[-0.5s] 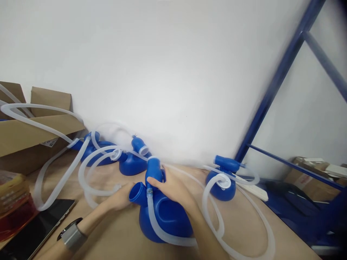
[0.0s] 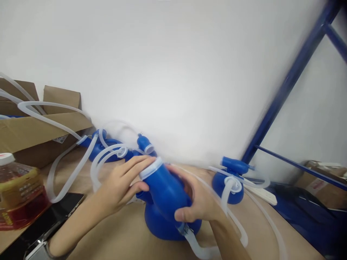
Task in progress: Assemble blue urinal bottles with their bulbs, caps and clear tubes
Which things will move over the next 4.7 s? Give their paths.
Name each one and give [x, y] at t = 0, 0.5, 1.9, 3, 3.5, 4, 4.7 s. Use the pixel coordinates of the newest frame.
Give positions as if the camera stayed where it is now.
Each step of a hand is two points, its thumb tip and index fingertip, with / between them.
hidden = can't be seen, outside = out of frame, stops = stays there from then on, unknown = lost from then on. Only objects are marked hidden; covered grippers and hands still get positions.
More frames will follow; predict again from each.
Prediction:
blue bulb with handle: [167, 191] [157, 224] [188, 203] [176, 190] [176, 174] [151, 191] [144, 165]
clear tube with connector cap: [203, 252] [189, 173] [170, 163] [153, 157] [145, 167] [203, 184] [198, 176]
translucent cap with strap: [151, 168] [135, 203] [127, 177] [140, 211] stops
white sealing ring: hidden hidden [171, 183] [146, 188] hidden hidden [137, 210]
left hand: [146, 183]/[155, 158] [133, 165]/[145, 160] [134, 172]/[128, 172] [143, 199]/[134, 202] [125, 214]/[128, 213] [150, 188]/[150, 164] [146, 168]/[134, 151]
right hand: [170, 221]/[159, 165] outside/[153, 185] [187, 223]/[177, 169] [179, 199]/[164, 173] [169, 186]/[178, 159] [153, 205]/[162, 182] [174, 170]/[174, 186]

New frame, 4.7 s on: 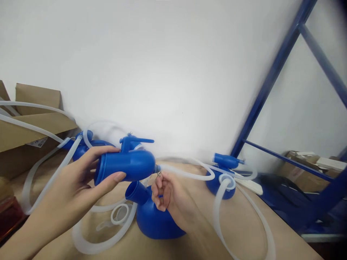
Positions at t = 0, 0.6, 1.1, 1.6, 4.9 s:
blue urinal bottle: [156, 219] [156, 219] [156, 219] [156, 219] [181, 226]
blue bulb with handle: [127, 165] [129, 164] [152, 195] [150, 191] hidden
clear tube with connector cap: [184, 173] [188, 172] [184, 153] [181, 146] [149, 144]
left hand: [127, 169]/[116, 151] [129, 168]/[121, 151] [144, 206]/[140, 193] [145, 192]/[137, 179] unknown
right hand: [160, 169]/[161, 185] [168, 161]/[156, 171] [186, 154]/[183, 168] [181, 153]/[189, 176] [175, 212]/[168, 191]

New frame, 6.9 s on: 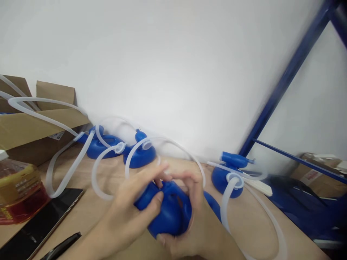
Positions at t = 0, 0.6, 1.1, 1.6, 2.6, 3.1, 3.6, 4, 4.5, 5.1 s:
blue urinal bottle: [211, 207] [211, 207] [211, 207] [211, 207] [211, 207] [214, 224] [227, 229] [224, 228] [215, 226] [215, 222]
blue bulb with handle: [163, 212] [173, 217] [163, 206] [163, 220] [110, 217] stops
white sealing ring: hidden hidden [141, 186] [130, 222] hidden hidden hidden hidden [115, 192] [115, 192]
white sealing ring: hidden hidden hidden hidden hidden hidden hidden [162, 172] [172, 193] [169, 195]
left hand: [155, 188]/[166, 161] [150, 204]/[169, 185] [135, 183]/[156, 154] [158, 199]/[171, 182] [126, 184]/[130, 187] [153, 182]/[153, 183] [163, 179]/[162, 174] [175, 172]/[170, 167] [178, 196]/[176, 200] [181, 203]/[187, 189]
right hand: [162, 233]/[175, 175] [165, 249]/[164, 183] [176, 202]/[163, 177] unknown

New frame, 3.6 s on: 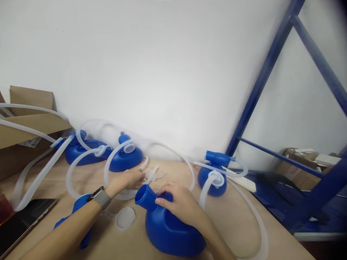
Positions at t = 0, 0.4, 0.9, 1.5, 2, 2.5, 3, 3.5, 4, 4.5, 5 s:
blue urinal bottle: [172, 229] [170, 229] [166, 227] [167, 222] [161, 234] [146, 226] [170, 220] stops
blue bulb with handle: [82, 215] [82, 215] [82, 215] [82, 215] [82, 215] [69, 232] [74, 194] [109, 207] [123, 198] [134, 189] [133, 209]
translucent cap with strap: [126, 217] [126, 217] [126, 217] [126, 217] [126, 217] [126, 217] [119, 228] [147, 202] [151, 191] [173, 184] [167, 193]
white sealing ring: hidden hidden [80, 199] [80, 199] [87, 194] [94, 189] [101, 184] hidden hidden hidden hidden
white sealing ring: hidden [137, 174] [147, 195] [146, 197] [144, 199] [147, 186] [149, 182] stops
left hand: [146, 181]/[146, 176] [148, 173]/[146, 169] [152, 198]/[151, 202] [156, 205]/[164, 190] [113, 200]/[117, 183] [87, 221]/[95, 203] [82, 210]/[102, 174] [128, 223]/[141, 183] [127, 214]/[130, 215] [134, 203]/[141, 184] [136, 222]/[140, 183]
right hand: [156, 200]/[156, 198] [155, 200]/[154, 194] [165, 227]/[159, 193] [159, 231]/[158, 194] [159, 228]/[160, 196] [153, 224]/[140, 209] [122, 236]/[118, 222] [140, 215]/[145, 177] [148, 193]/[149, 174] [168, 170]/[157, 166] [162, 193]/[150, 176]

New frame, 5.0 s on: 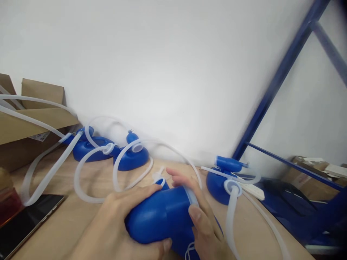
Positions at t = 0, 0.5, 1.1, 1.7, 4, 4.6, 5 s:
blue urinal bottle: [187, 247] [187, 247] [187, 247] [187, 247] [194, 230] stops
blue bulb with handle: [160, 216] [147, 195] [135, 179] [140, 180] [88, 208] stops
clear tube with connector cap: [152, 141] [152, 141] [152, 141] [152, 141] [151, 138] [142, 138] [143, 139]
translucent cap with strap: [192, 199] [173, 178] [158, 155] [159, 154] [115, 204] stops
left hand: [155, 228]/[158, 186] [149, 183]/[150, 185] [137, 168]/[138, 182] [144, 172]/[142, 183] [159, 174]/[161, 171] [154, 183]/[154, 187] [167, 203]/[160, 190]
right hand: [189, 200]/[171, 180] [182, 197]/[186, 161] [177, 188]/[172, 188] [176, 188]/[168, 180] [175, 215]/[170, 190] [172, 217]/[169, 194] [172, 213]/[168, 195]

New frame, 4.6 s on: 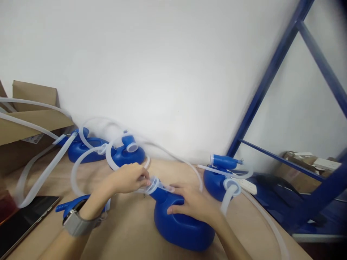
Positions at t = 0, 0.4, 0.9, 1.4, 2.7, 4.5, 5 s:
blue urinal bottle: [183, 222] [184, 223] [185, 226] [186, 230] [184, 226] [191, 209] [172, 210]
blue bulb with handle: [79, 209] [79, 209] [79, 209] [79, 209] [79, 209] [83, 211] [81, 249]
clear tube with connector cap: [136, 137] [136, 139] [138, 145] [132, 155] [129, 154] [124, 153] [118, 154]
translucent cap with strap: [107, 205] [107, 205] [107, 205] [107, 205] [107, 205] [107, 200] [114, 219]
left hand: [148, 180]/[148, 185] [161, 200]/[154, 187] [160, 189]/[160, 175] [158, 189]/[159, 176] [165, 190]/[165, 188] [96, 212]/[98, 201] [101, 243]/[98, 224]
right hand: [165, 212]/[163, 191] [165, 209]/[163, 192] [164, 208]/[161, 191] [164, 207]/[161, 193] [169, 190]/[163, 192] [157, 199]/[149, 198] [157, 163]/[159, 160]

